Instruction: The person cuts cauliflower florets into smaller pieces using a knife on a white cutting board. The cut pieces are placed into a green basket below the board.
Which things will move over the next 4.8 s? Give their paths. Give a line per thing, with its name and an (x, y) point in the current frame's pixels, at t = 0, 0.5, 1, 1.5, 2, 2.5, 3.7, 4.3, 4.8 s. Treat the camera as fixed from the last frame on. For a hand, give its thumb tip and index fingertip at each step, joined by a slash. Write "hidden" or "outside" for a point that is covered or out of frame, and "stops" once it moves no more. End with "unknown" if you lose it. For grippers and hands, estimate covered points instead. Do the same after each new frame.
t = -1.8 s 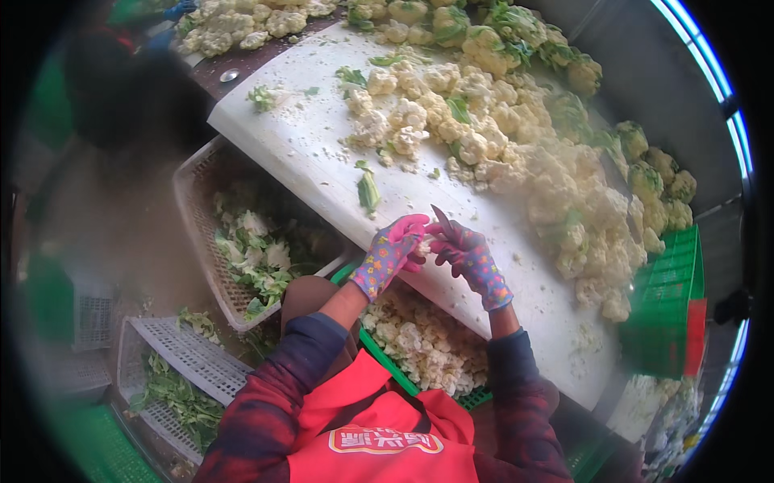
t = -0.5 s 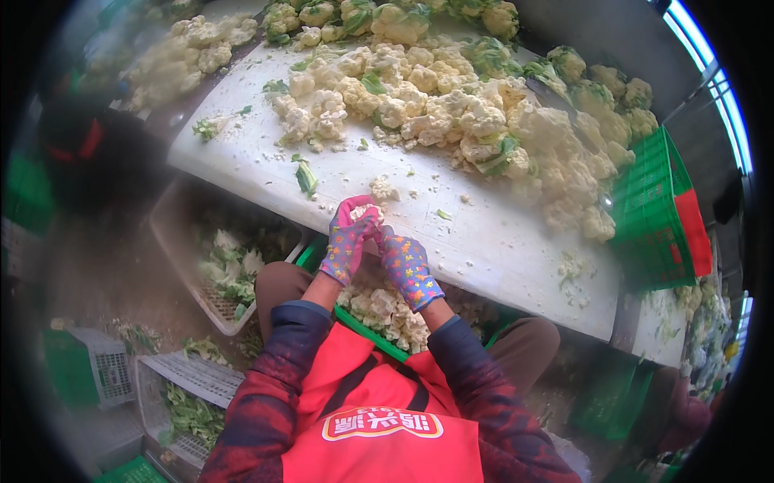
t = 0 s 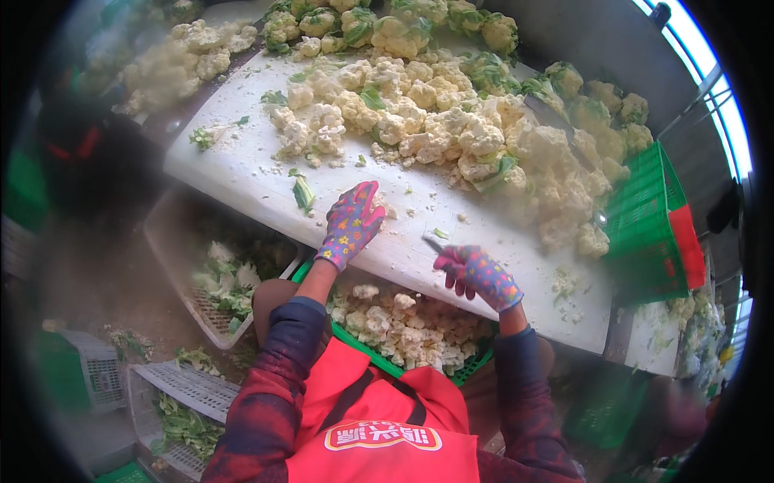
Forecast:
small paring knife: (435, 246) (432, 135) (442, 176) (429, 188) (425, 190) hidden hidden hidden (435, 208)
small round cauliflower floret: (381, 202) (412, 255) stops
large cauliflower floret: (417, 147) (412, 162) (420, 173) (421, 191) (416, 196) (422, 190) (425, 196) (420, 188) (419, 212)
left hand: (383, 214)/(377, 185) (382, 202)/(364, 181) (409, 188)/(407, 151) (408, 206)/(401, 182) (402, 208)/(396, 182) (405, 210)/(396, 182) (429, 216)/(411, 195) (422, 207)/(404, 187) (395, 225)/(399, 204)
right hand: (440, 262)/(437, 265) (422, 154)/(424, 160) (439, 188)/(436, 175) (441, 197)/(426, 206) (424, 200)/(419, 215) (418, 208)/(411, 219) (435, 221)/(437, 218) (430, 206)/(432, 208) (434, 226)/(435, 226)

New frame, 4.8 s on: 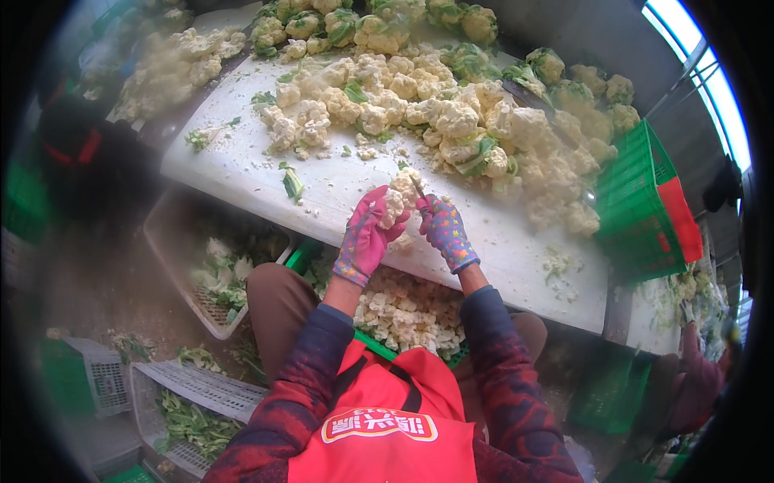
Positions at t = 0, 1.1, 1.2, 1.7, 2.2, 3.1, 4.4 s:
small paring knife: (420, 192) (422, 258) (448, 257) (434, 244) (419, 230) (405, 206) (424, 223)
large cauliflower floret: (400, 193) (390, 216) (402, 217) (406, 213) (420, 216) (404, 202) (430, 205)
left hand: (379, 206)/(383, 188) (392, 203)/(394, 178) (394, 214)/(393, 192) (400, 221)/(392, 200) (405, 222)/(415, 196) (345, 207)/(345, 201) (412, 203)/(405, 192)
right hand: (419, 209)/(421, 210) (416, 273)/(416, 267) (439, 269)/(437, 268) (412, 223)/(410, 240) (414, 236)/(412, 247) (403, 225)/(406, 234) (425, 234)/(427, 242)

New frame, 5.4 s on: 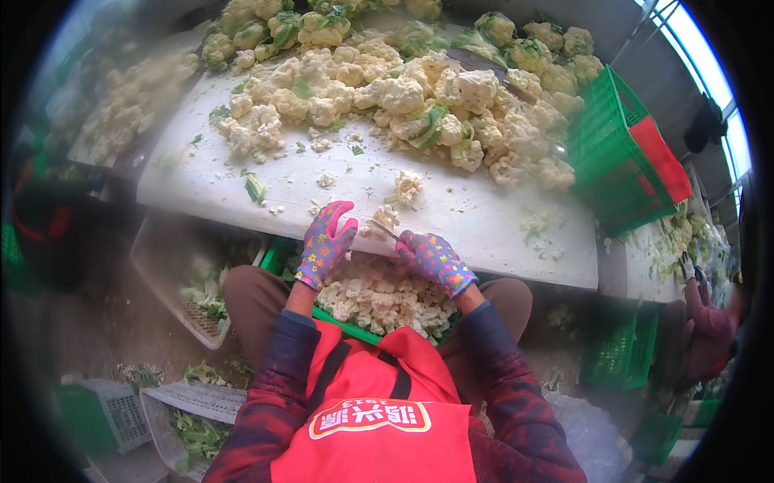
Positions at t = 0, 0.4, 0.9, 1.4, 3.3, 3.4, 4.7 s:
small paring knife: (387, 231) (436, 178) (404, 202) (391, 222) (382, 199) (383, 191) (354, 234)
large cauliflower floret: (408, 187) (408, 187) (374, 216) (361, 243) hidden hidden hidden
white cauliflower floret: hidden hidden hidden hidden (370, 215) (372, 219) (346, 223)
left hand: (353, 220)/(350, 200) (389, 230)/(387, 225) (355, 212)/(367, 201) (346, 232)/(361, 228) (357, 214)/(358, 196) (357, 211)/(356, 195) (347, 228)/(332, 213)
right hand: (398, 242)/(405, 241) (428, 193)/(432, 196) (386, 222)/(387, 213) (382, 248)/(374, 238) (381, 218)/(379, 202) (386, 217)/(384, 204) (362, 253)/(367, 247)

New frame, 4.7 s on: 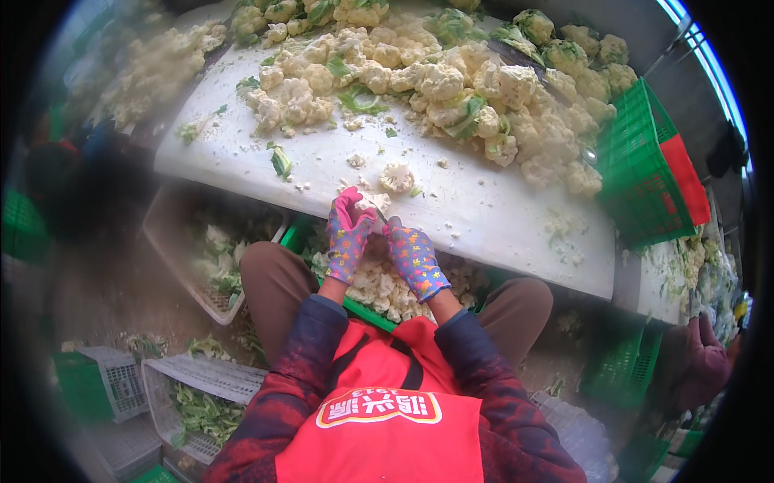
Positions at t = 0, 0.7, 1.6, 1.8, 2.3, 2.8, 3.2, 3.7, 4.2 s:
small paring knife: (381, 217) (375, 223) (402, 171) (404, 175) (421, 146) (416, 188) (409, 232) (495, 307) (428, 175)
white cauliflower floret: (374, 205) (379, 209) (396, 205) (396, 205) (389, 205) (384, 220) hidden hidden hidden
left hand: (375, 211)/(360, 194) (362, 214)/(358, 199) (387, 171)/(389, 144) (388, 176)/(389, 149) (386, 206)/(379, 201) (368, 223)/(369, 220) (401, 264)/(401, 247) (436, 298)/(432, 264) (397, 268)/(382, 260)
right hand: (387, 237)/(393, 232) (383, 240)/(386, 237) (412, 183)/(417, 189) (408, 184)/(415, 194) (419, 161)/(423, 168) (424, 201)/(427, 205) (409, 259)/(406, 262) (482, 328)/(478, 312) (433, 193)/(433, 176)

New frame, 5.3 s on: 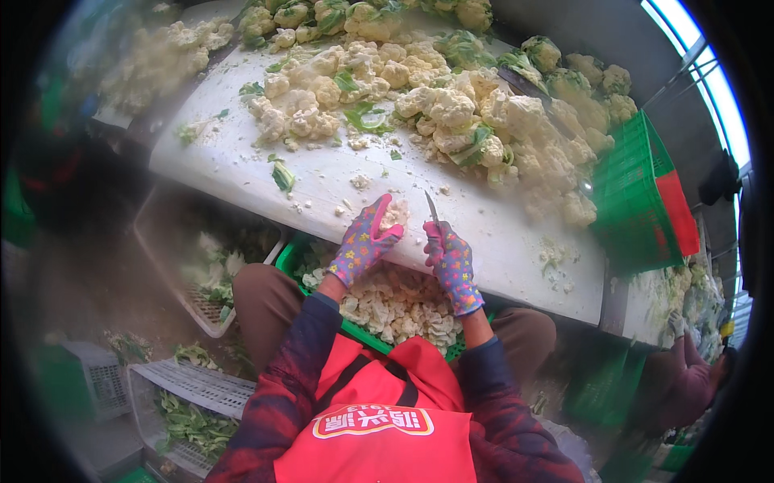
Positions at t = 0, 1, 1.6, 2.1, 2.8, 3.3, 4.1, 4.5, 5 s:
small paring knife: (433, 213) (415, 227) (391, 229) (385, 233) (375, 246) (400, 239) (437, 228) (438, 213) (440, 194)
cream cauliflower floret: (393, 217) (381, 221) (378, 215) (368, 215) (369, 224) (373, 233) hidden hidden hidden
left hand: (402, 231)/(387, 196) (386, 234)/(367, 204) (381, 228)/(363, 201) (363, 220)/(365, 202) (362, 236)/(357, 207) (368, 226)/(358, 221) (424, 222)/(422, 206) (428, 226)/(417, 217) (401, 236)/(393, 227)
right hand: (422, 235)/(422, 231) (416, 247)/(416, 249) (394, 247)/(398, 253) (394, 248)/(402, 253) (383, 252)/(382, 269) (369, 258)/(366, 274) (441, 242)/(440, 258) (431, 239)/(435, 251) (445, 209)/(448, 223)

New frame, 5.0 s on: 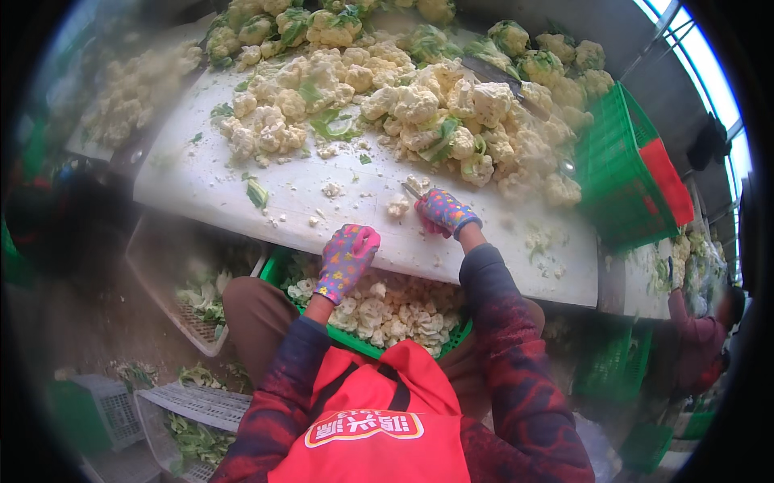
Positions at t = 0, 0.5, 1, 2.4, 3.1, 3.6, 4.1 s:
small paring knife: (414, 193) (420, 142) (425, 91) hidden (366, 224) (362, 230) (380, 233)
cauliflower chunk: hidden hidden hidden (382, 200) (358, 210) (349, 218) (350, 233)
left hand: (378, 240)/(370, 231) (420, 214)/(422, 201) (378, 248)/(375, 239) (368, 202)/(360, 179) (352, 227)/(341, 198) (339, 229)/(348, 198) (353, 241)/(344, 222)
right hand: (421, 207)/(425, 221) (495, 224)/(500, 220) (418, 111)/(429, 88) (395, 210)/(395, 226) (372, 238)/(379, 246) (366, 245)/(374, 245) (382, 247)/(385, 254)

